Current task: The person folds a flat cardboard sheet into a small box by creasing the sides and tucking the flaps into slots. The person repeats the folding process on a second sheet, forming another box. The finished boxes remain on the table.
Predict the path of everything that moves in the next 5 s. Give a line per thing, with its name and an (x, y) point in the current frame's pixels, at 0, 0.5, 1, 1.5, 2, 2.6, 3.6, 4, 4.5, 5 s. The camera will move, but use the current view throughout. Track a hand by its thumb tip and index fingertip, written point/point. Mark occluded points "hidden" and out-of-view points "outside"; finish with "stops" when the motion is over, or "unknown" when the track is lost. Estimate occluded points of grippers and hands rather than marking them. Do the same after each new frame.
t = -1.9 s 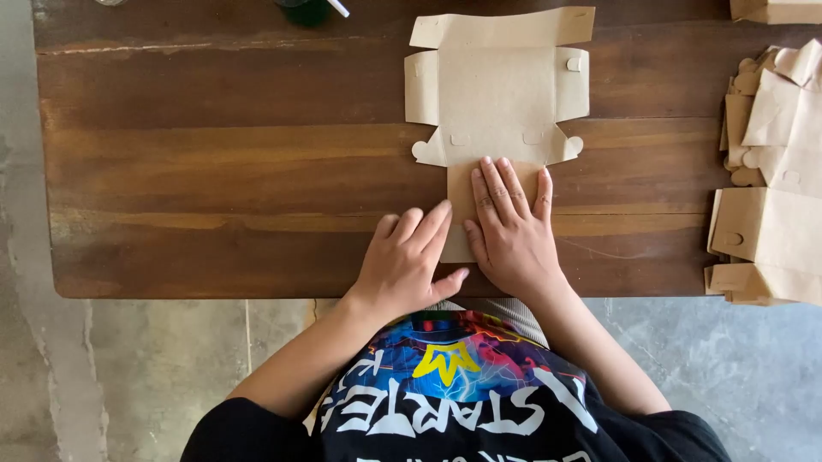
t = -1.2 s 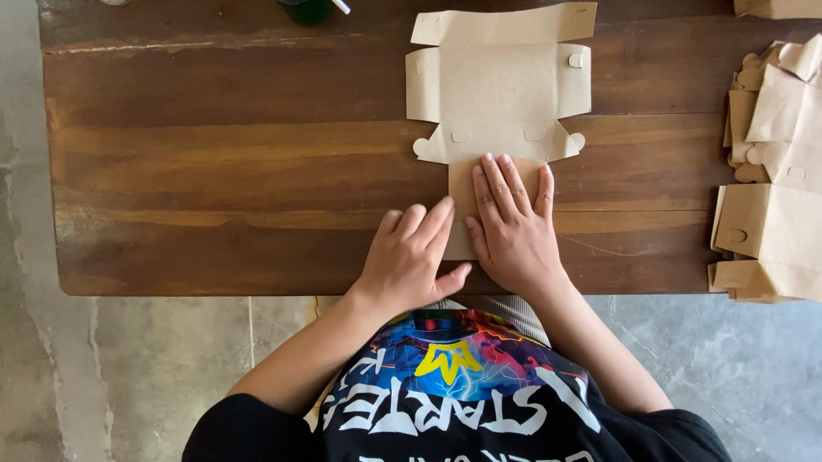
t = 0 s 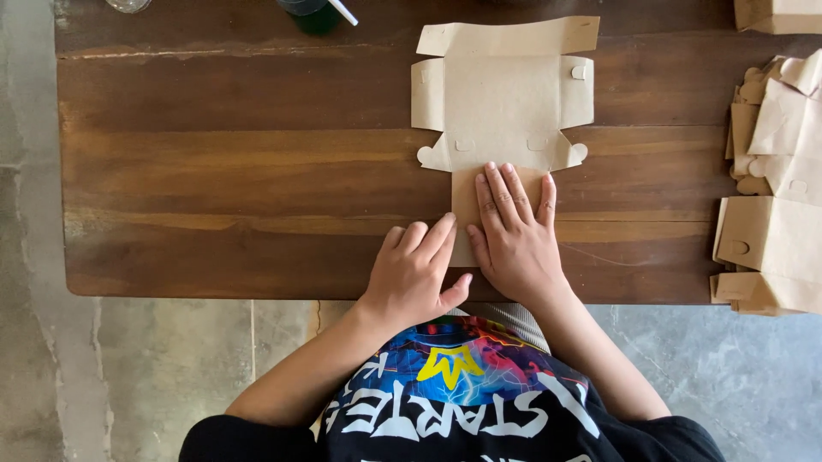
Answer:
left hand: (467, 278)/(454, 224) (469, 247)/(457, 197) (471, 225)/(456, 176) (468, 271)/(456, 219) (437, 239)/(431, 193) (423, 248)/(423, 238) (449, 247)/(451, 235) (456, 228)/(461, 211) (456, 222)/(460, 208) (452, 277)/(455, 266)

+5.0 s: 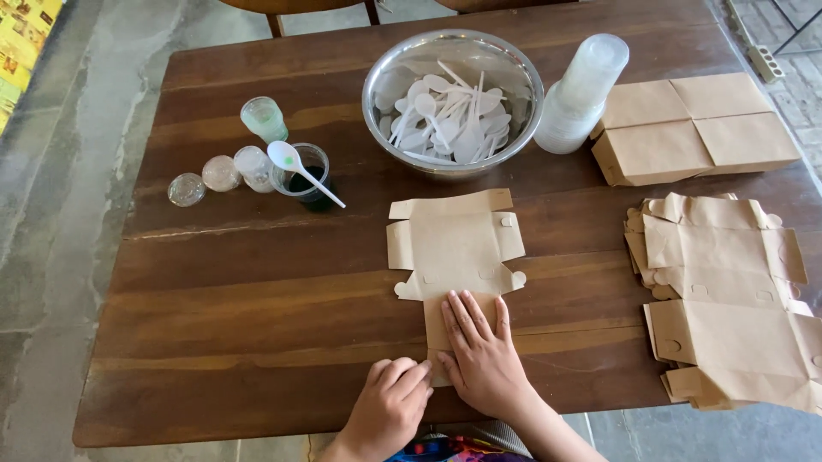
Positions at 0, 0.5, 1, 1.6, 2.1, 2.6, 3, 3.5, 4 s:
left hand: (429, 386)/(430, 375) (429, 344)/(431, 329) (429, 327)/(429, 320) (430, 364)/(429, 356) (432, 385)/(430, 378) (427, 328)/(428, 314) (429, 372)/(427, 371) (431, 360)/(429, 348) (431, 325)/(429, 321)

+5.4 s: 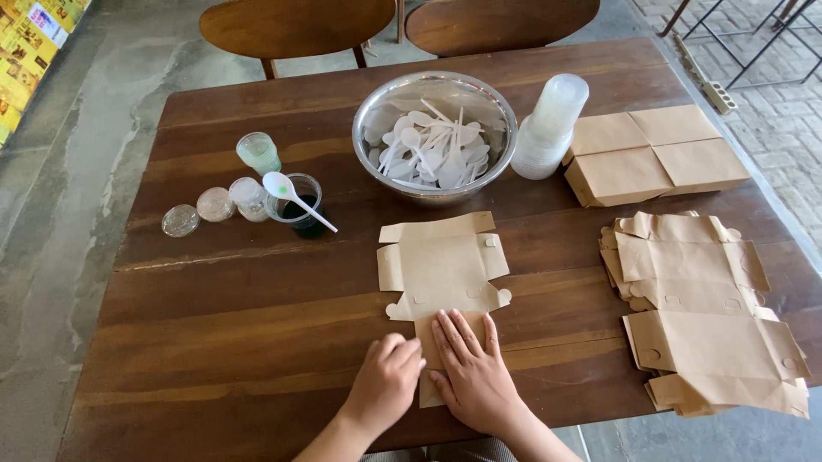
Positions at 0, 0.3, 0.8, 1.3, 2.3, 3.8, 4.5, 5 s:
left hand: (422, 359)/(420, 352) (425, 375)/(423, 367) (424, 416)/(424, 406) (425, 410)/(427, 385) (415, 374)/(421, 361) (416, 362)/(423, 358) (419, 375)/(424, 371) (421, 377)/(423, 374)

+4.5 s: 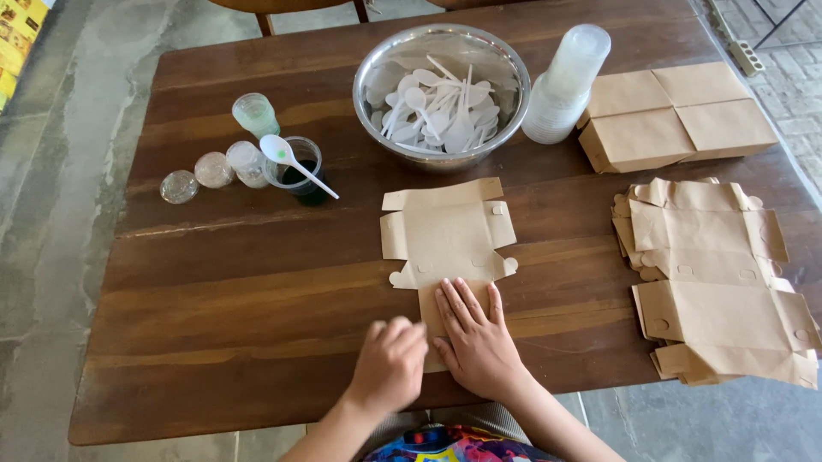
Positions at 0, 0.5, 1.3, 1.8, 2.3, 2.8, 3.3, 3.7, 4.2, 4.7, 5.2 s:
left hand: (421, 341)/(427, 338) (424, 343)/(426, 341) (481, 327)/(474, 297) (480, 289)/(484, 255) (492, 329)/(481, 264) (490, 338)/(479, 267) stops
right hand: (435, 339)/(437, 292) (433, 339)/(436, 290) (503, 279)/(515, 238) (487, 296)/(482, 268) (488, 329)/(499, 285) (484, 291)/(491, 253) (491, 338)/(495, 311) (506, 340)/(503, 329) (488, 261)/(493, 263) (504, 348)/(500, 335) (490, 267)/(491, 265)

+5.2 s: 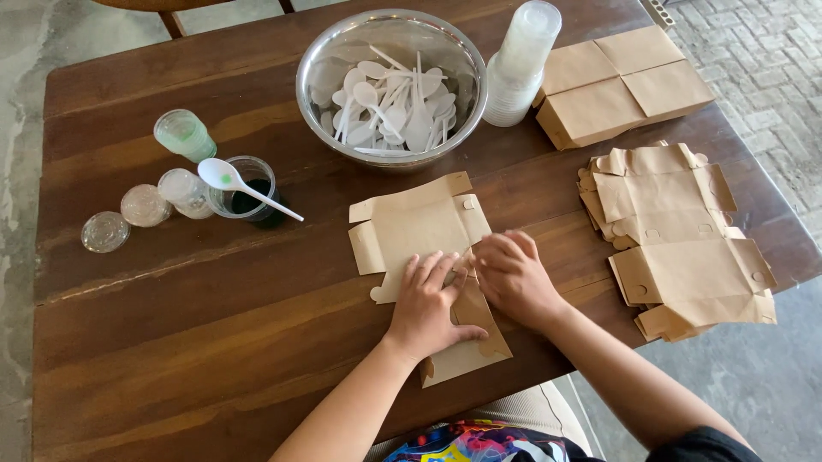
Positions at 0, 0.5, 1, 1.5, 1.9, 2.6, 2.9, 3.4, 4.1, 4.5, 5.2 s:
right hand: (476, 268)/(475, 265) (509, 349)/(500, 339) (476, 270)/(476, 268) (502, 344)/(494, 333) (475, 262)/(475, 259) (491, 311)/(486, 307) (481, 279)/(475, 272) (494, 329)/(493, 324) (505, 351)/(497, 341) (478, 272)/(476, 269) (502, 341)/(496, 333)

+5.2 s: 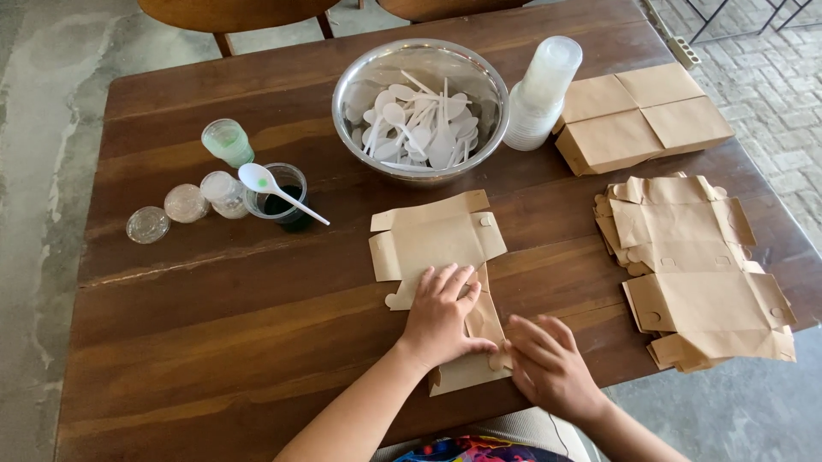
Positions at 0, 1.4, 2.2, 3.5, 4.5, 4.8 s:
right hand: (513, 356)/(507, 349) (494, 292)/(493, 291) (489, 275)/(488, 274) (512, 359)/(508, 352) (510, 357)/(508, 352) (494, 297)/(495, 298)

